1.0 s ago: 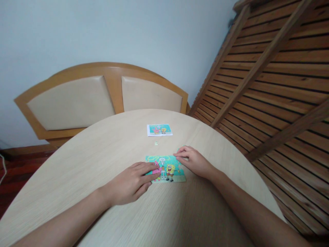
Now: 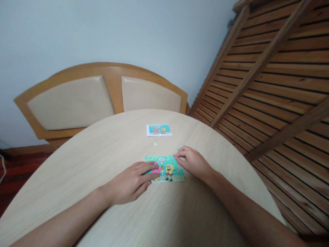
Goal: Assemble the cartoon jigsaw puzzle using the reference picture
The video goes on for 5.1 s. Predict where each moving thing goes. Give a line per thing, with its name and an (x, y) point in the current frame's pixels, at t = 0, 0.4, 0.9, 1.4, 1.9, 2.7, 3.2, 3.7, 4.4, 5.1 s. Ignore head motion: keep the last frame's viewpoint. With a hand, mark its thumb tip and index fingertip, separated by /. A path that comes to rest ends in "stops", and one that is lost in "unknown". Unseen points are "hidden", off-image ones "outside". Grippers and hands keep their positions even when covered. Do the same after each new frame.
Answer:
small turquoise puzzle piece: (178, 150) (178, 150) (178, 150) (178, 150) (178, 150) (178, 150) (183, 154) (179, 158) hidden hidden
small turquoise puzzle piece: hidden hidden (185, 153) (187, 159) (182, 159) hidden hidden hidden hidden hidden
right hand: (176, 157)/(173, 159) (186, 150)/(181, 147) (186, 154)/(183, 154) (189, 160)/(187, 158) (186, 159)/(180, 160) (179, 151)/(179, 148) (183, 155)/(182, 154) (182, 158)/(176, 158) (183, 159)/(180, 158) (178, 163)/(178, 164)

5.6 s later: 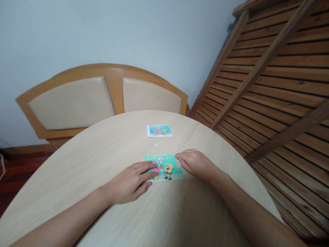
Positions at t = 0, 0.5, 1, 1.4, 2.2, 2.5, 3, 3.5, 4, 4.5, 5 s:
partly assembled cartoon jigsaw puzzle: (163, 167) (163, 167) (163, 170) (163, 172) (163, 173) (163, 173) (163, 173) (163, 173) (163, 173) (163, 172) (160, 174)
left hand: (149, 183)/(160, 174) (149, 183)/(160, 174) (151, 185)/(160, 179) (158, 191)/(169, 172) (167, 192)/(174, 169) (168, 192)/(174, 169) (167, 192)/(174, 169) (168, 193)/(175, 169) (167, 192)/(175, 170) (164, 172)/(167, 159) (162, 158)/(162, 162)
right hand: (180, 159)/(176, 160) (180, 153)/(177, 154) (179, 158)/(179, 161) (172, 164)/(174, 161) (174, 163)/(177, 163) (173, 163)/(175, 164) (174, 163)/(176, 162) (169, 163)/(171, 163) (171, 162)/(172, 161) (171, 161)/(171, 158) (165, 161)/(164, 160)

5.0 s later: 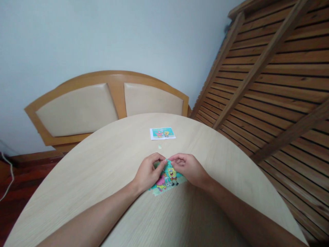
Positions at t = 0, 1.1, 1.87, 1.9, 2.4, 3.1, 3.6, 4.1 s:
left hand: (167, 161)/(167, 165) (165, 159)/(167, 162) (173, 168)/(171, 160) (173, 173)/(172, 162) (171, 184)/(173, 168) (171, 184)/(174, 168) (171, 185)/(174, 168) (169, 187)/(173, 170)
right hand: (170, 164)/(169, 163) (185, 152)/(181, 151) (177, 158)/(171, 156) (176, 158)/(171, 157) (174, 160)/(171, 161) (175, 164)/(172, 161) (176, 163)/(172, 161) (179, 160)/(175, 156)

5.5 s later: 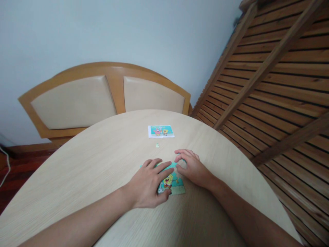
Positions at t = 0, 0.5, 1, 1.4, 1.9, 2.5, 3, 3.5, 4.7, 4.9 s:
small turquoise puzzle piece: (180, 154) (180, 154) (180, 154) (180, 154) (180, 154) (180, 154) (178, 156) (178, 160) stops
small turquoise puzzle piece: hidden (184, 158) (184, 158) (184, 158) (184, 158) (182, 160) (184, 163) (185, 165) stops
small turquoise puzzle piece: hidden (189, 163) (189, 163) (188, 165) (185, 167) (187, 171) stops
left hand: (169, 193)/(176, 171) (168, 187)/(174, 169) (164, 183)/(169, 167) (160, 181)/(168, 168) (160, 182)/(168, 168) (160, 181)/(168, 168) (160, 181)/(168, 168) (159, 181)/(167, 168) (158, 177)/(165, 168) (158, 177)/(165, 168)
right hand: (179, 166)/(176, 163) (188, 160)/(189, 157) (189, 167)/(188, 161) (190, 166)/(189, 164) (186, 164)/(186, 163) (185, 161)/(184, 160) (179, 157)/(177, 155) (193, 154)/(190, 153) (192, 164)/(193, 161) (191, 162)/(193, 161)

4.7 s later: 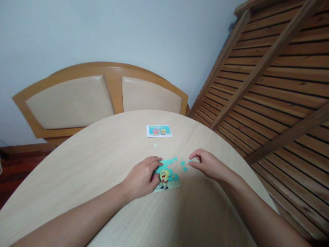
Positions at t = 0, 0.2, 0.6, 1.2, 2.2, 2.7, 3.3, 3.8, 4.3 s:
small turquoise puzzle piece: (190, 161) (190, 160) (171, 163) (170, 164) hidden hidden hidden hidden hidden
small turquoise puzzle piece: (185, 169) (185, 169) hidden hidden hidden (186, 167) (185, 169) (177, 163) (179, 165)
left hand: (156, 176)/(163, 167) (156, 176)/(163, 167) (158, 176)/(165, 167) (159, 177)/(166, 167) (165, 182)/(167, 168) (159, 179)/(166, 166) (157, 181)/(168, 168) (160, 183)/(170, 170) (159, 183)/(170, 170)
right hand: (189, 162)/(190, 160) (188, 161)/(190, 160) (172, 163)/(170, 163) (172, 162)/(171, 163) (185, 167)/(187, 165) (188, 170)/(187, 166) (188, 172)/(185, 169) (179, 163)/(174, 162) (181, 164)/(178, 164)

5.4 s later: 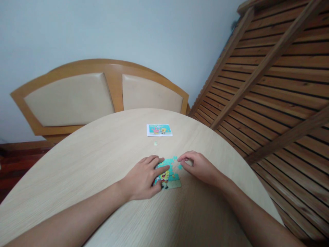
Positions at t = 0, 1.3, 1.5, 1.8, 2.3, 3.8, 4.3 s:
small turquoise puzzle piece: (184, 161) (184, 161) (184, 161) (184, 161) (186, 163) (178, 165) (174, 165)
right hand: (182, 161)/(178, 161) (177, 160)/(177, 157) (179, 159)/(178, 158) (187, 161)/(185, 158) (187, 164)/(186, 162) (179, 166)/(177, 169) (175, 163)/(172, 163)

